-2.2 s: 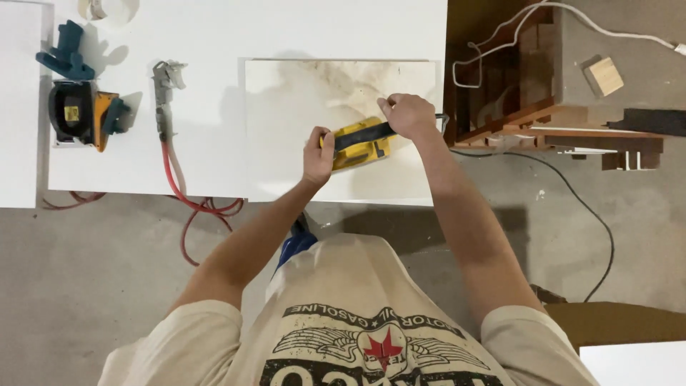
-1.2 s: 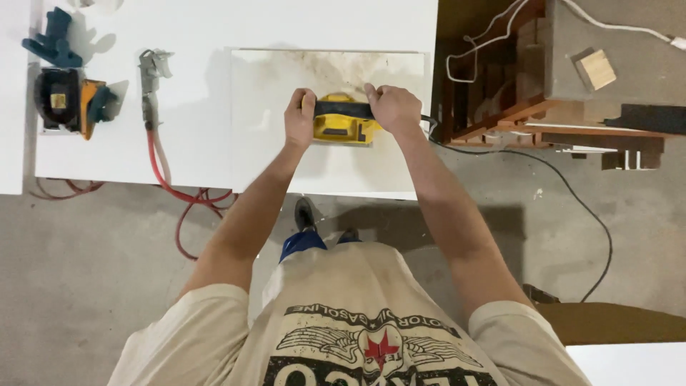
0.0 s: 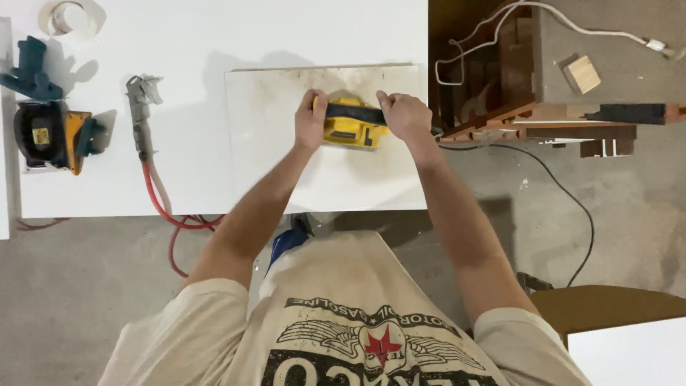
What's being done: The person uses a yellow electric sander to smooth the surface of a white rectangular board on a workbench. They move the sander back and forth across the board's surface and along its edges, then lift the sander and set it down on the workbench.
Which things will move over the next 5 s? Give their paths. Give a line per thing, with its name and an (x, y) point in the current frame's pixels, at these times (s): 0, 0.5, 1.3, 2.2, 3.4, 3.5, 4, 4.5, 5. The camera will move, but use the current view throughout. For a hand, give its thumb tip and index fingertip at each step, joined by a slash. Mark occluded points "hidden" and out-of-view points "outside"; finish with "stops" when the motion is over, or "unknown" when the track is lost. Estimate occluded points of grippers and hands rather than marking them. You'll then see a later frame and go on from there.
yellow electric sander with black handle: (354, 121) (380, 152) (390, 153) (355, 154) (336, 133) (331, 134) (295, 122) (286, 128) (285, 123)
left hand: (323, 95)/(325, 99) (353, 137)/(352, 141) (362, 138)/(360, 140) (323, 152)/(323, 153) (334, 90)/(332, 94) (329, 82)/(330, 93) (305, 67)/(309, 84) (305, 79)/(301, 99) (313, 78)/(314, 93)
right hand: (379, 92)/(386, 107) (408, 110)/(414, 117) (422, 114)/(426, 120) (368, 105)/(375, 111) (337, 139)/(359, 146) (337, 152)/(357, 150) (301, 152)/(321, 141) (286, 159)/(310, 157) (278, 150)/(301, 152)

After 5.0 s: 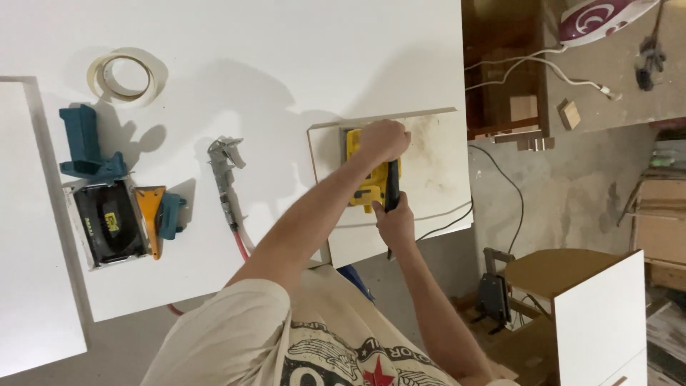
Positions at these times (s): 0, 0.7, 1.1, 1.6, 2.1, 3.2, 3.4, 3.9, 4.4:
yellow electric sander with black handle: (374, 175) (358, 176) (354, 175) (352, 178) (353, 177) (357, 176) (381, 183) (386, 170) (378, 164)
left hand: (407, 137)/(398, 145) (388, 136)/(376, 151) (385, 133)/(374, 145) (382, 140)/(370, 153) (383, 135)/(372, 150) (388, 134)/(376, 147) (415, 149)/(402, 158) (422, 133)/(408, 148) (412, 126)/(398, 136)
right hand: (375, 202)/(391, 200) (362, 210)/(379, 201) (357, 208)/(373, 201) (357, 215)/(373, 206) (358, 210)/(374, 202) (359, 211)/(375, 204) (381, 217)/(397, 214) (388, 201)/(401, 200) (377, 197)/(393, 192)

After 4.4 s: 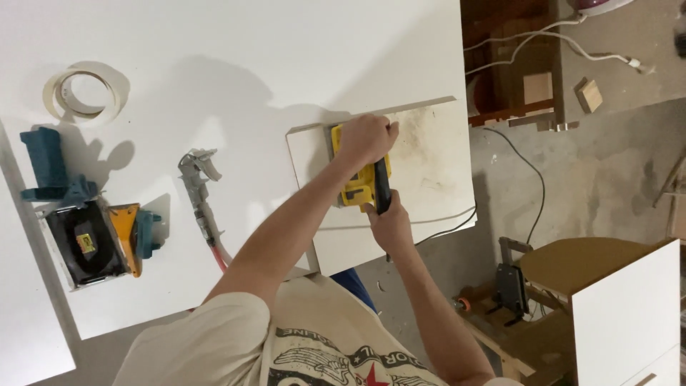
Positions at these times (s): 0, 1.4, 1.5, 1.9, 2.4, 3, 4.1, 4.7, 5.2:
yellow electric sander with black handle: (362, 169) (382, 172) (391, 171) (391, 165) (379, 170) (378, 166) (358, 183) (403, 156) (408, 160)
left hand: (396, 128)/(384, 139) (420, 132)/(406, 139) (427, 133)/(415, 140) (428, 126)/(415, 134) (412, 126)/(399, 136) (411, 124)/(401, 132) (384, 137)/(368, 147) (422, 102)/(406, 116) (429, 112)/(415, 127)
right hand: (363, 205)/(381, 197) (387, 207)/(403, 201) (392, 203)/(407, 199) (390, 196)/(406, 192) (375, 205)/(393, 198) (380, 201)/(397, 192) (365, 218)/(378, 205) (412, 188)/(423, 173) (417, 192)/(425, 178)

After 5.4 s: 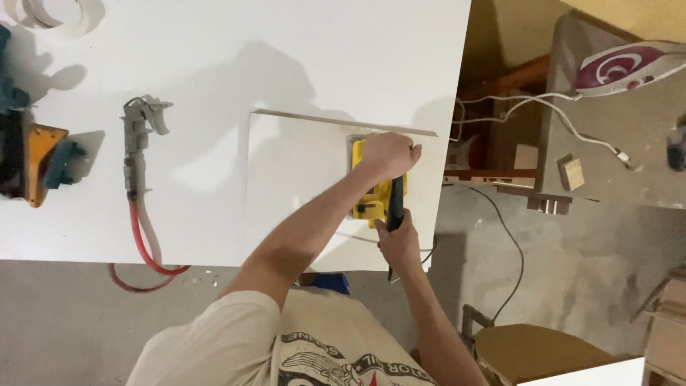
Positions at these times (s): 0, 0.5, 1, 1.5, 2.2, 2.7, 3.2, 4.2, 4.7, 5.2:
yellow electric sander with black handle: (378, 187) (376, 174) (365, 173) (369, 180) (376, 176) (376, 173) (366, 176) (387, 185) (389, 198) (392, 203)
left hand: (417, 151)/(403, 163) (418, 139)/(403, 153) (403, 134)/(389, 150) (406, 144)/(392, 156) (414, 140)/(398, 153) (415, 133)/(398, 148) (362, 134)/(349, 134) (393, 206)/(363, 166) (390, 218)/(363, 183) (397, 224)/(371, 183)
right hand: (378, 220)/(390, 218) (370, 208)/(384, 209) (361, 208)/(375, 206) (364, 216)/(379, 212) (370, 209)/(384, 207) (373, 206)/(385, 203) (382, 200)/(391, 191) (414, 172)/(410, 179) (420, 178)/(413, 186) (427, 183)/(417, 192)

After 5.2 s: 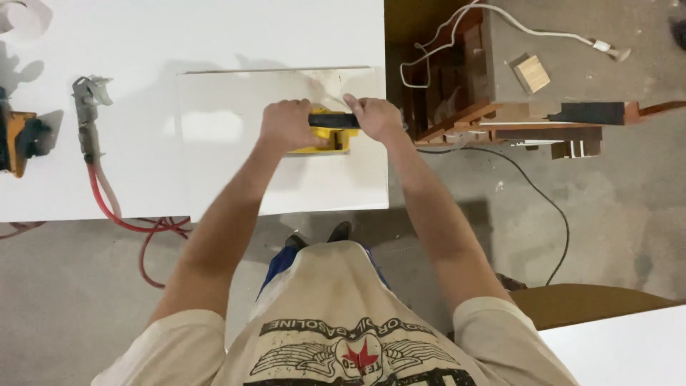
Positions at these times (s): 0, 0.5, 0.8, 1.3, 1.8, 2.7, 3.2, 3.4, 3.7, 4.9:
yellow electric sander with black handle: (327, 129) (340, 138) (330, 158) (314, 179) (354, 111) (354, 89) (308, 83) (345, 82) (348, 84) (362, 78)
left hand: (334, 148)/(306, 115) (339, 156)/(323, 126) (337, 179)/(311, 145) (320, 200)/(295, 163) (362, 123)/(337, 99) (364, 104)/(334, 79) (316, 99)/(284, 72) (354, 96)/(325, 68) (355, 96)/(331, 68) (371, 95)/(341, 64)
right hand: (347, 94)/(357, 118) (364, 103)/(374, 123) (351, 124)/(362, 143) (334, 154)/(343, 170) (378, 65)/(384, 92) (380, 47)/(385, 72) (326, 45)/(337, 68) (369, 45)/(377, 70) (373, 45)/(381, 73) (391, 37)/(393, 64)

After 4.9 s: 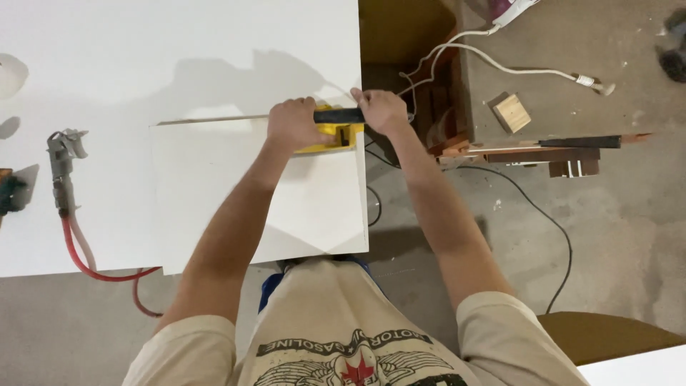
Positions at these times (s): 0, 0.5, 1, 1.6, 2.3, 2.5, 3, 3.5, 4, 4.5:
yellow electric sander with black handle: (330, 127) (329, 130) (328, 143) (325, 126) (323, 128) (326, 141) (322, 134) (322, 131) (332, 160) (326, 176)
left hand: (339, 144)/(309, 112) (343, 145)/(307, 121) (337, 159)/(304, 133) (335, 140)/(299, 116) (334, 147)/(298, 119) (334, 159)/(301, 130) (332, 152)/(296, 126) (329, 146)/(296, 122) (343, 181)/(307, 152) (332, 196)/(302, 166)
right hand: (354, 89)/(362, 110) (349, 93)/(359, 110) (347, 107)/(358, 126) (344, 82)/(352, 105) (344, 89)/(352, 111) (347, 107)/(355, 126) (341, 96)/(350, 115) (342, 90)/(350, 111) (352, 123)/(360, 143) (346, 146)/(355, 158)

